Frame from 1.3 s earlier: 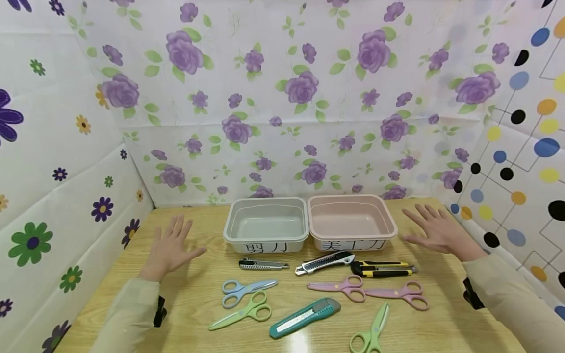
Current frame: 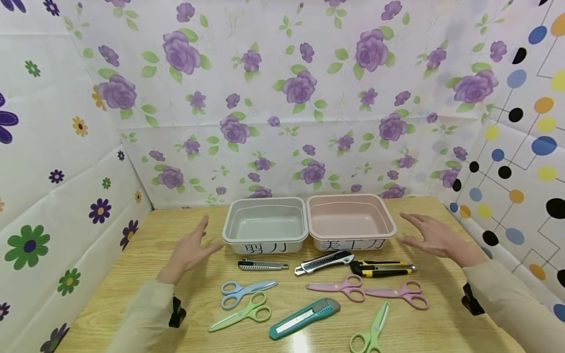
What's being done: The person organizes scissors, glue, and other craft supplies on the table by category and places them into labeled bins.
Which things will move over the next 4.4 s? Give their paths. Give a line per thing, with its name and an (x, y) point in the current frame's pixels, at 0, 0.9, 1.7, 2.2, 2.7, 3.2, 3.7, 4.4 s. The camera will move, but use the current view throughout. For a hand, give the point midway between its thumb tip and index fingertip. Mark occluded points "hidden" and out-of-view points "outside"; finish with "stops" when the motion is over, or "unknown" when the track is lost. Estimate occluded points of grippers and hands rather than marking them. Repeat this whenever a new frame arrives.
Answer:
left hand: (214, 227) (225, 230) (227, 229) stops
right hand: (395, 225) (395, 237) (391, 262) (393, 277) (397, 290) (403, 296) (405, 298) (405, 286)

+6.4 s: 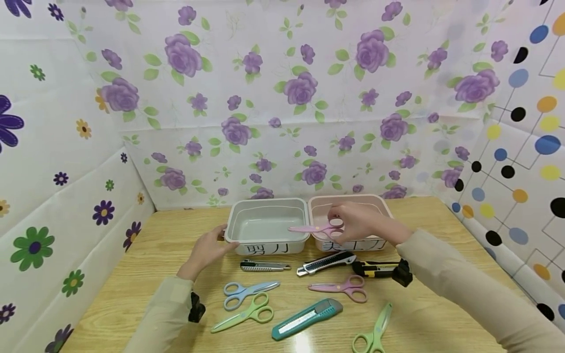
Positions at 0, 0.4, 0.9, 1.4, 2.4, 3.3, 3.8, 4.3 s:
pink scissors: (321, 229) (307, 222) (291, 221) (282, 223) (283, 228) (283, 237) stops
right hand: (328, 230) (316, 225) (298, 221) (289, 222) (284, 227) (273, 218) (280, 219) (298, 226)

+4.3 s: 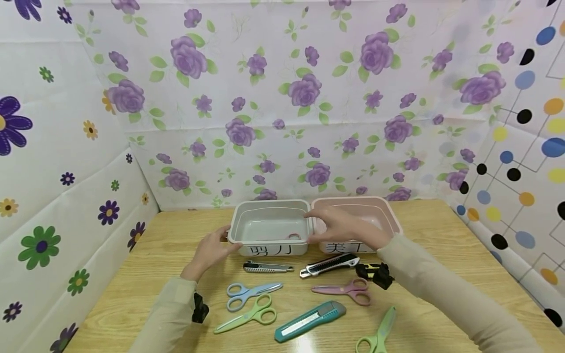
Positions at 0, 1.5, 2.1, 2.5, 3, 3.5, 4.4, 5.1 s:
light green scissors: (380, 337) (380, 337) (381, 335) (378, 333) (374, 331) (368, 327) (350, 300) (327, 266)
right hand: (301, 227) (361, 295) (375, 319) (378, 326) (375, 327) (372, 322) (354, 294) (334, 261)

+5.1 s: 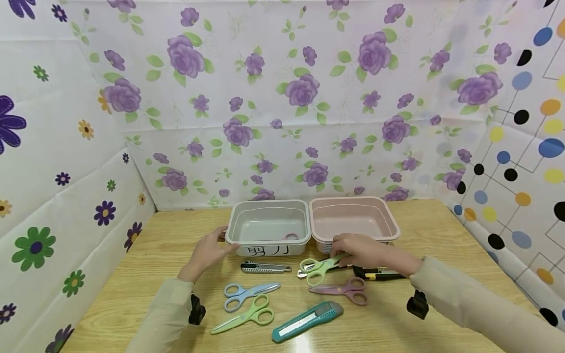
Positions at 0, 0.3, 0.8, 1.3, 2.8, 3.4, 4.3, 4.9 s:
light green scissors: (324, 267) (318, 251) (301, 233) (292, 227) (268, 226) (265, 237) stops
right hand: (332, 261) (323, 246) (312, 230) (299, 224) (274, 224) (269, 224) (282, 222) (300, 232)

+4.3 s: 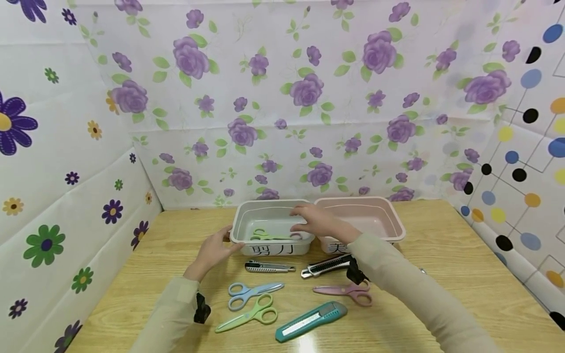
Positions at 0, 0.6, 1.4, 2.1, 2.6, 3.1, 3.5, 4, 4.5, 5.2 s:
right hand: (286, 222) (304, 232) (334, 264) (348, 286) (350, 293) (349, 295) (350, 293) (349, 295) (353, 293) (356, 285)

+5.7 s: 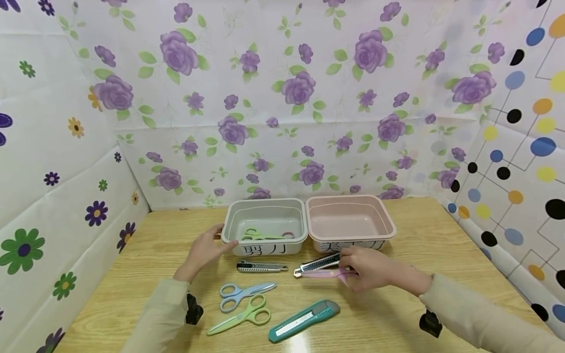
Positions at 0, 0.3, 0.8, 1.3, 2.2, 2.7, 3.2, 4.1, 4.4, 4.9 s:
pink scissors: (335, 274) (330, 262) (307, 241) (291, 225) (277, 225) (275, 226) (273, 237) stops
right hand: (342, 273) (335, 263) (313, 244) (299, 228) (283, 224) (280, 226) (271, 224) (256, 268) (254, 277) (254, 294)

